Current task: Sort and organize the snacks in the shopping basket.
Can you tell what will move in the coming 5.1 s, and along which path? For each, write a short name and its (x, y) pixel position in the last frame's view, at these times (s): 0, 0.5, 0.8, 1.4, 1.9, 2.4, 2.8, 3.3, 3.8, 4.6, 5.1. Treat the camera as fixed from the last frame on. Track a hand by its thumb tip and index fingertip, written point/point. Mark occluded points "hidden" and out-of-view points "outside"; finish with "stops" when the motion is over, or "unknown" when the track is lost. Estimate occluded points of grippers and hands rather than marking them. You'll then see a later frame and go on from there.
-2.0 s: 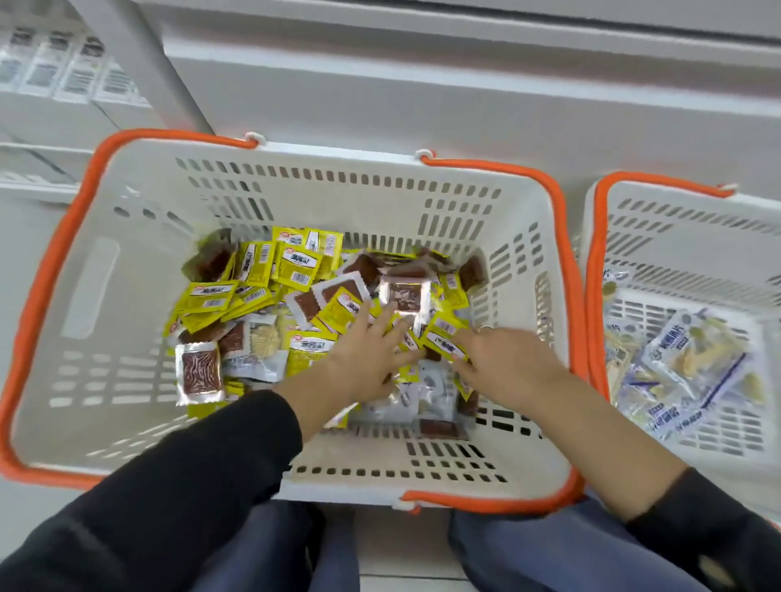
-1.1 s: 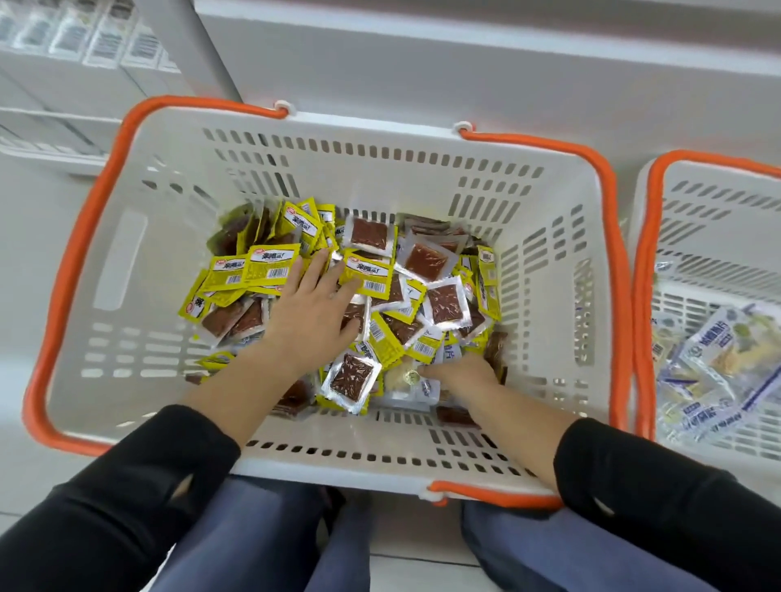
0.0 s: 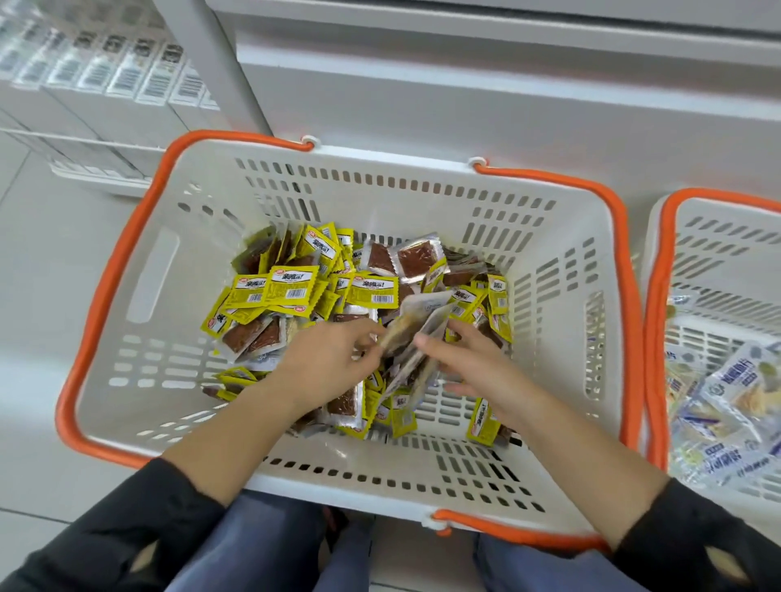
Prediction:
bunch of clear fish snack packets: (412, 332) (410, 327) (387, 298) (521, 220) (666, 334) (666, 334) hidden hidden hidden hidden hidden
clear fish snack packets: hidden (414, 399) (428, 391) (586, 349) (660, 399) (660, 399) hidden hidden hidden hidden hidden
clear fish snack packet: hidden hidden hidden hidden hidden hidden hidden hidden hidden (377, 400) (438, 391)
pile of yellow snack packets: (354, 317) (354, 317) (354, 317) (354, 317) (354, 317) (368, 324) (366, 331) (372, 335) (378, 335) (376, 331) (378, 340)
left hand: (378, 341)/(389, 323) (396, 332)/(389, 310) (358, 294)/(359, 285) (570, 251)/(612, 178) (728, 357)/(688, 290) (358, 383)/(371, 335) (366, 377)/(383, 351) (289, 307)/(280, 294) (301, 295)/(257, 290) (332, 307)/(312, 311) (319, 309)/(332, 295)
right hand: (413, 336)/(435, 321) (425, 374)/(419, 319) (452, 354)/(451, 344) outside outside (455, 386)/(448, 360) (408, 332)/(396, 304) (430, 310)/(443, 316) (411, 316)/(408, 324) (408, 326)/(404, 305) (426, 327)/(420, 333)

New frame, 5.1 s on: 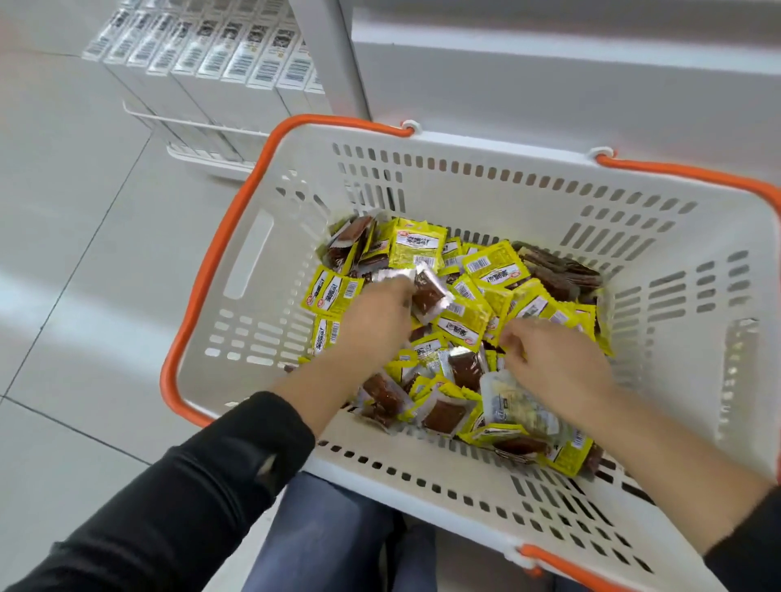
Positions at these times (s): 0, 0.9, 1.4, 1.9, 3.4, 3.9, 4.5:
clear fish snack packet: (519, 406) (523, 292) (528, 287) (539, 282) (519, 277) (561, 274) (596, 263)
clear fish snack packet: hidden (404, 286) (508, 337) (518, 331) (511, 337) (530, 325) (548, 305)
clear fish snack packet: hidden hidden (381, 332) (390, 314) (489, 296) (519, 281) (549, 266)
pile of yellow snack packets: (454, 342) (462, 372) (445, 348) (448, 349) (445, 349) (442, 354) (456, 355)
left hand: (396, 303)/(410, 289) (368, 247)/(368, 257) (357, 306)/(363, 304) (389, 280)/(384, 278) (389, 308)/(399, 294) (366, 294)/(337, 293) (475, 353)/(460, 326)
right hand: (511, 334)/(502, 340) (551, 282)/(541, 297) (506, 314)/(521, 302) (517, 306)/(529, 294) (523, 307)/(520, 296) (548, 296)/(552, 285) (567, 279)/(580, 281)

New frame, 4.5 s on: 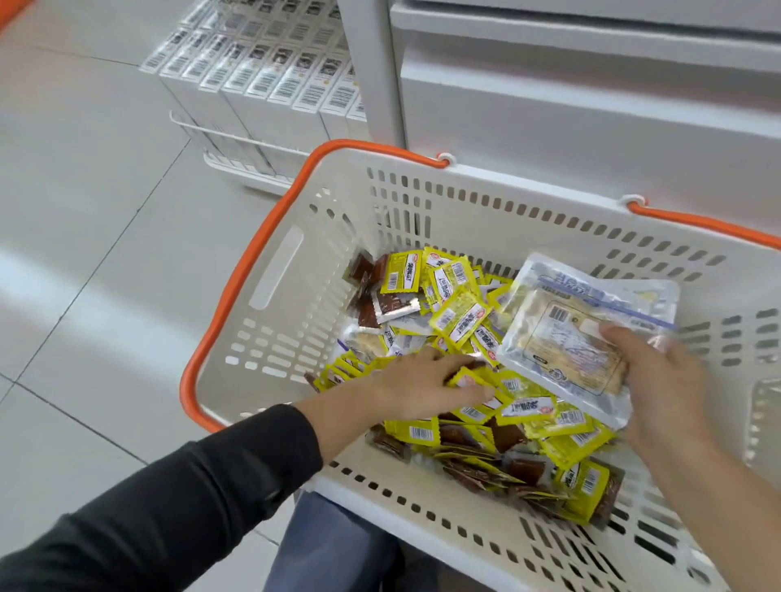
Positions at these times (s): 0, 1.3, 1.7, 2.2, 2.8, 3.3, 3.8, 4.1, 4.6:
clear fish snack packet: (622, 308) outside outside hidden hidden hidden hidden hidden hidden
clear fish snack packet: (571, 345) outside outside outside hidden hidden hidden hidden hidden
clear fish snack packet: (574, 305) (777, 363) hidden hidden hidden hidden hidden hidden hidden
clear fish snack packet: (366, 342) (617, 299) hidden hidden hidden hidden hidden hidden hidden
clear fish snack packet: hidden hidden hidden hidden hidden hidden (512, 300) (488, 296) (476, 305)
pile of yellow snack packets: (470, 385) (482, 403) (482, 403) (482, 403) (471, 378) (473, 379) (480, 382) (488, 381) (482, 387)
left hand: (492, 386)/(475, 355) (515, 266)/(528, 281) unknown
right hand: (590, 321)/(604, 323) outside outside outside (520, 331)/(509, 304) (455, 330)/(464, 291) (487, 394)/(502, 388) (497, 294)/(491, 271) (496, 303)/(493, 281)

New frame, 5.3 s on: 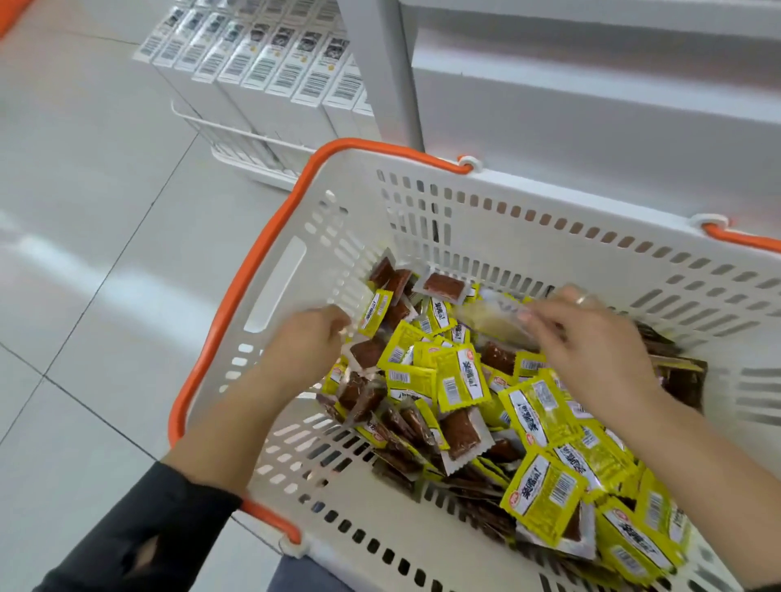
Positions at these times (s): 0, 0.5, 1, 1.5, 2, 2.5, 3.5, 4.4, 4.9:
clear fish snack packet: (498, 317) (507, 329) (536, 335) (554, 333) (558, 335) (556, 335) (523, 327) outside outside
clear fish snack packets: hidden hidden hidden hidden hidden (407, 286) (454, 291) (726, 289) outside
left hand: (334, 325)/(347, 319) (383, 404)/(435, 354) (405, 340)/(380, 362) (448, 403)/(447, 360) (380, 339)/(368, 329) (419, 319)/(408, 327) (450, 316)/(443, 308) outside outside
right hand: (519, 311)/(514, 309) (531, 317)/(534, 337) (556, 318)/(552, 331) (579, 308)/(577, 328) (581, 310)/(575, 322) (577, 309)/(573, 323) (546, 342)/(544, 317) unknown

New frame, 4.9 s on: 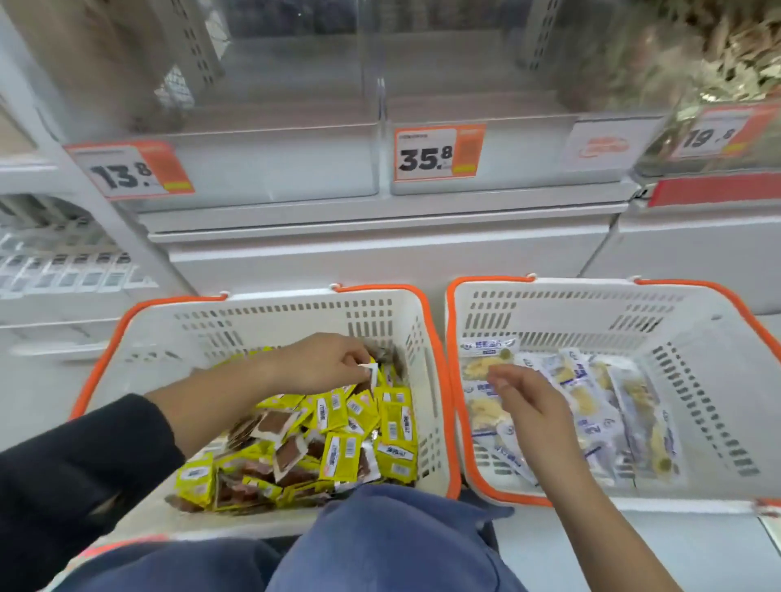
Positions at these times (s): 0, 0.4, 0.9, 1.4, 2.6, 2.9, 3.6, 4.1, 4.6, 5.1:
clear fish snack packet: hidden hidden hidden hidden (318, 375) (299, 367) (320, 338) (319, 343) stops
pile of yellow snack packets: (311, 439) (305, 422) (324, 435) (308, 430) (315, 426) (311, 424) stops
left hand: (369, 368)/(370, 363) (252, 422)/(252, 427) (303, 389)/(298, 367) (238, 418)/(230, 420) (299, 382)/(291, 386) (282, 389)/(287, 376) (323, 388)/(305, 387) (228, 382)/(225, 365) (256, 413)/(260, 412) (294, 423)/(283, 421)
right hand: (497, 383)/(482, 370) (345, 400)/(343, 382) (308, 391)/(316, 362) (283, 410)/(312, 413) (328, 395)/(335, 383) (310, 373)/(313, 360) (327, 336)/(334, 341) (329, 342)/(334, 350) stops

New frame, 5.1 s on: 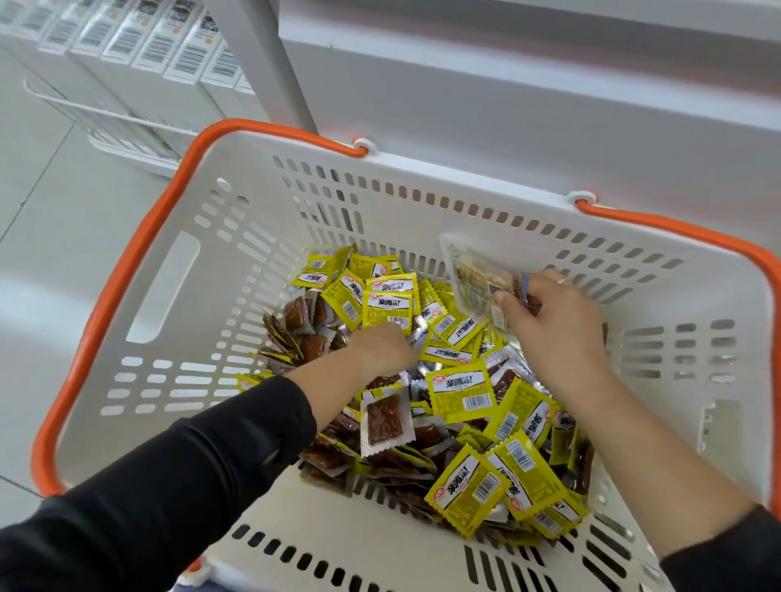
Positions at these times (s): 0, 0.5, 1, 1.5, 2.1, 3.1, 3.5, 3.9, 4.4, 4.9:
clear fish snack packet: (482, 281) (484, 282) (499, 261) (502, 287) (508, 278) hidden hidden hidden hidden hidden
clear fish snack packet: hidden hidden (422, 309) (477, 299) (487, 296) hidden hidden hidden hidden hidden
left hand: (406, 364)/(394, 362) (420, 363)/(395, 342) (401, 308)/(394, 315) (443, 270)/(439, 282) (335, 287)/(338, 294) (632, 370)/(633, 350) (405, 484)/(437, 418) (373, 456)/(427, 388) (339, 312)/(344, 260) (330, 446)/(344, 420)
right hand: (504, 288)/(504, 295) (503, 288)/(506, 301) (523, 263)/(521, 269) (473, 292)/(477, 268) (485, 294)/(493, 276) outside (483, 425)/(476, 387) (447, 386)/(441, 359) (428, 466)/(403, 423) (506, 347)/(470, 313)

